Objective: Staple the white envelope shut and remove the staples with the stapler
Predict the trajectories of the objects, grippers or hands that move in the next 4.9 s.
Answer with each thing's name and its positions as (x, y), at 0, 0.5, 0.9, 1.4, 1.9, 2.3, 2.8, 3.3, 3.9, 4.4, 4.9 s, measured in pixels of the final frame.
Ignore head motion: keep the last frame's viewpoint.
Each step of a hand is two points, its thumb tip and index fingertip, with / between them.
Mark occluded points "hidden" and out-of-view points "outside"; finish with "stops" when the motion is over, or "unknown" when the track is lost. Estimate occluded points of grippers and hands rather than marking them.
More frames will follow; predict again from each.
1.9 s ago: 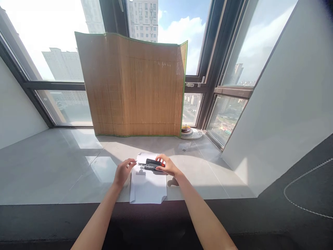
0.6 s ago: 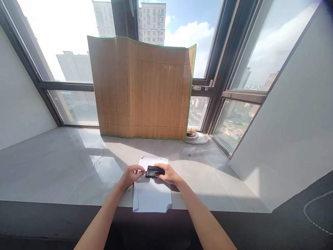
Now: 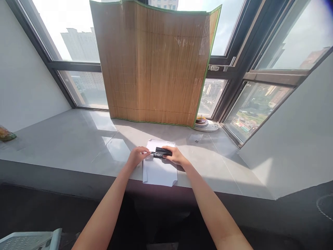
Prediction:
black stapler with orange button: (162, 152) (163, 152) (182, 138) (182, 140) (184, 140) (184, 142) (183, 142) (182, 142) (181, 142) (180, 143) (186, 140)
left hand: (150, 154)/(150, 154) (156, 161)/(157, 148) (157, 146)/(158, 143) (165, 141)/(165, 141) stops
right hand: (164, 157)/(160, 150) (163, 155)/(160, 148) (180, 140)/(183, 136) (183, 141)/(183, 135) (186, 141)/(181, 136) (181, 141)/(178, 138) (180, 142)/(177, 140) (179, 143)/(176, 140) (179, 143)/(176, 141) (178, 144)/(176, 144) (184, 143)/(185, 139)

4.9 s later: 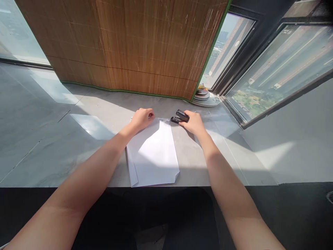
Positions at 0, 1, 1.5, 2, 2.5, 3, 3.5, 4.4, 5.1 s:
black stapler with orange button: (180, 117) (176, 130) (200, 139) stops
white paper envelope: (153, 153) (175, 150) (196, 155) stops
left hand: (152, 117)/(153, 119) (138, 103)/(140, 105) (142, 107)/(143, 110) (142, 108)/(143, 111) (143, 108)/(145, 111) (143, 108)/(145, 111) (143, 106)/(145, 110) (143, 109)/(140, 116) (66, 129)/(58, 125)
right hand: (179, 122)/(180, 117) (176, 136)/(176, 134) (205, 125)/(202, 126) (210, 117)/(212, 122) (200, 119)/(202, 117) (196, 125)/(196, 121) (194, 125)/(193, 121) (192, 119)/(189, 120) (136, 115)/(131, 116)

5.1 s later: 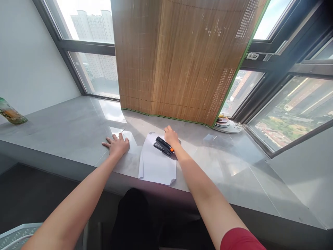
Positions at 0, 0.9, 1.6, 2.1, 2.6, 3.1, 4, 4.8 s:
black stapler with orange button: (164, 147) (164, 147) (164, 147) (164, 147) (164, 147) (164, 147) (186, 148) (187, 149)
white paper envelope: (158, 160) (158, 160) (158, 160) (143, 157) (157, 161) (184, 164) stops
left hand: (125, 138)/(120, 135) (125, 138)/(120, 135) (126, 138)/(120, 136) (143, 148)/(139, 139) (160, 154)/(155, 143) (184, 155)/(177, 143) (183, 155)/(176, 143) (175, 132)/(178, 130)
right hand: (168, 133)/(164, 134) (227, 135)/(232, 142) (221, 136)/(224, 143) (222, 138)/(223, 144) (220, 138)/(221, 144) (218, 136)/(222, 144) (196, 154)/(191, 147) (200, 148)/(195, 149)

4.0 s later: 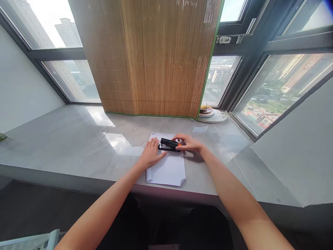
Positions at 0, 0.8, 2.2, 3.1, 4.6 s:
black stapler with orange button: (170, 145) (170, 145) (169, 146) (178, 130) (169, 148)
left hand: (165, 152)/(158, 141) (155, 130)/(159, 128) (156, 130)/(157, 129) (164, 128)/(168, 125) (169, 130)/(168, 133)
right hand: (174, 150)/(171, 144) (178, 143)/(174, 145) (170, 150)/(170, 147) (180, 132)/(174, 128) (168, 152)/(170, 148)

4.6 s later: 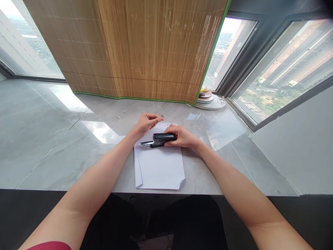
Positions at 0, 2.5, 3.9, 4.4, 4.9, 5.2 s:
black stapler with orange button: (163, 140) (164, 139) (174, 127) (174, 127) (172, 132) (172, 129)
left hand: (165, 118)/(163, 122) (137, 111)/(140, 109) (163, 129)/(164, 127) (161, 133)/(160, 125) (165, 139)/(167, 125) (166, 135)/(166, 123)
right hand: (163, 146)/(165, 140) (169, 147)/(164, 137) (176, 132)/(177, 128) (176, 132)/(177, 128) (175, 135)/(175, 129) (171, 133)/(173, 127)

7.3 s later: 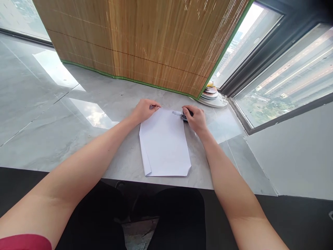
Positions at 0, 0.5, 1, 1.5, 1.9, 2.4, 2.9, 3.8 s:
black stapler with orange button: (187, 115) (186, 115) (186, 115) (186, 115) (185, 115) (189, 114) (190, 112) (165, 120)
right hand: (184, 108)/(180, 111) (184, 108)/(180, 110) (183, 110)/(179, 113) (182, 110)/(179, 113) (180, 111)/(177, 114) (184, 114)/(185, 109) (190, 115)/(193, 114) (162, 125)/(168, 123)

